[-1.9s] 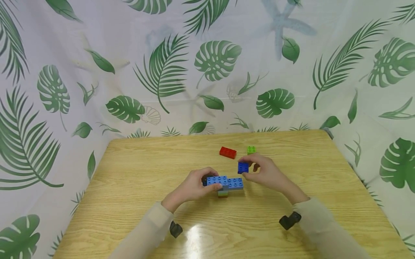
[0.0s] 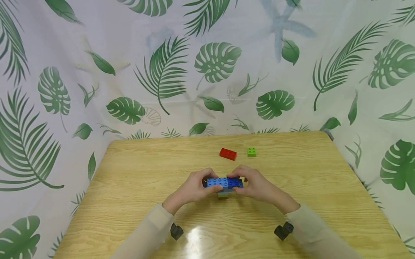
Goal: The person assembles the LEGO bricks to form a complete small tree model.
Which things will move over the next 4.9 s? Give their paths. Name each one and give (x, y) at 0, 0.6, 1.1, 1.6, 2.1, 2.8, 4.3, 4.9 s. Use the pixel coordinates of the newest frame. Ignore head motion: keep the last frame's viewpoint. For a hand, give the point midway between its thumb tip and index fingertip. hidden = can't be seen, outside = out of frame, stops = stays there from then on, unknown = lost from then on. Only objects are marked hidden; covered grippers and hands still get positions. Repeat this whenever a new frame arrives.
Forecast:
red rectangular LEGO brick: (228, 154) (228, 154) (228, 154) (228, 154) (228, 154) (228, 153) (225, 160) (225, 171)
right hand: (235, 178) (234, 179) (233, 179) (236, 161) (236, 155) (237, 152) (235, 159) (236, 169)

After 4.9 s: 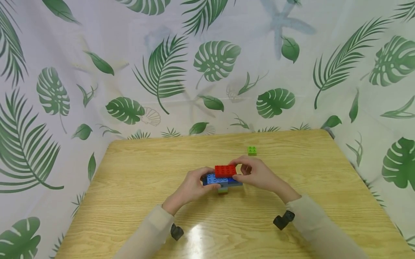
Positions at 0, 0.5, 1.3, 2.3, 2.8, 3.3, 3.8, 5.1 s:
right hand: (236, 168) (234, 172) (233, 171) (233, 172) (233, 172) (233, 172) (243, 155) (255, 148)

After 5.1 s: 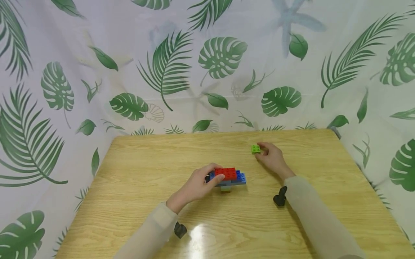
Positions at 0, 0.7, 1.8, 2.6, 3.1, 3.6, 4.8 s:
lime green square LEGO brick: (255, 149) (253, 151) (235, 159) (225, 170) stops
right hand: (259, 147) (257, 149) (240, 158) (231, 168) stops

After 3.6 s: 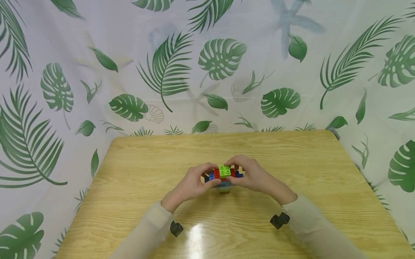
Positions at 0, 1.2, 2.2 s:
LEGO tree model with light blue tiers: (224, 185) (224, 184) (221, 166)
dark blue square LEGO brick: (237, 174) (237, 174) (229, 158)
red rectangular LEGO brick: (221, 176) (222, 176) (219, 154)
lime green square LEGO brick: (224, 171) (225, 171) (218, 148)
left hand: (225, 171) (224, 174) (218, 157)
right hand: (231, 170) (231, 168) (235, 157)

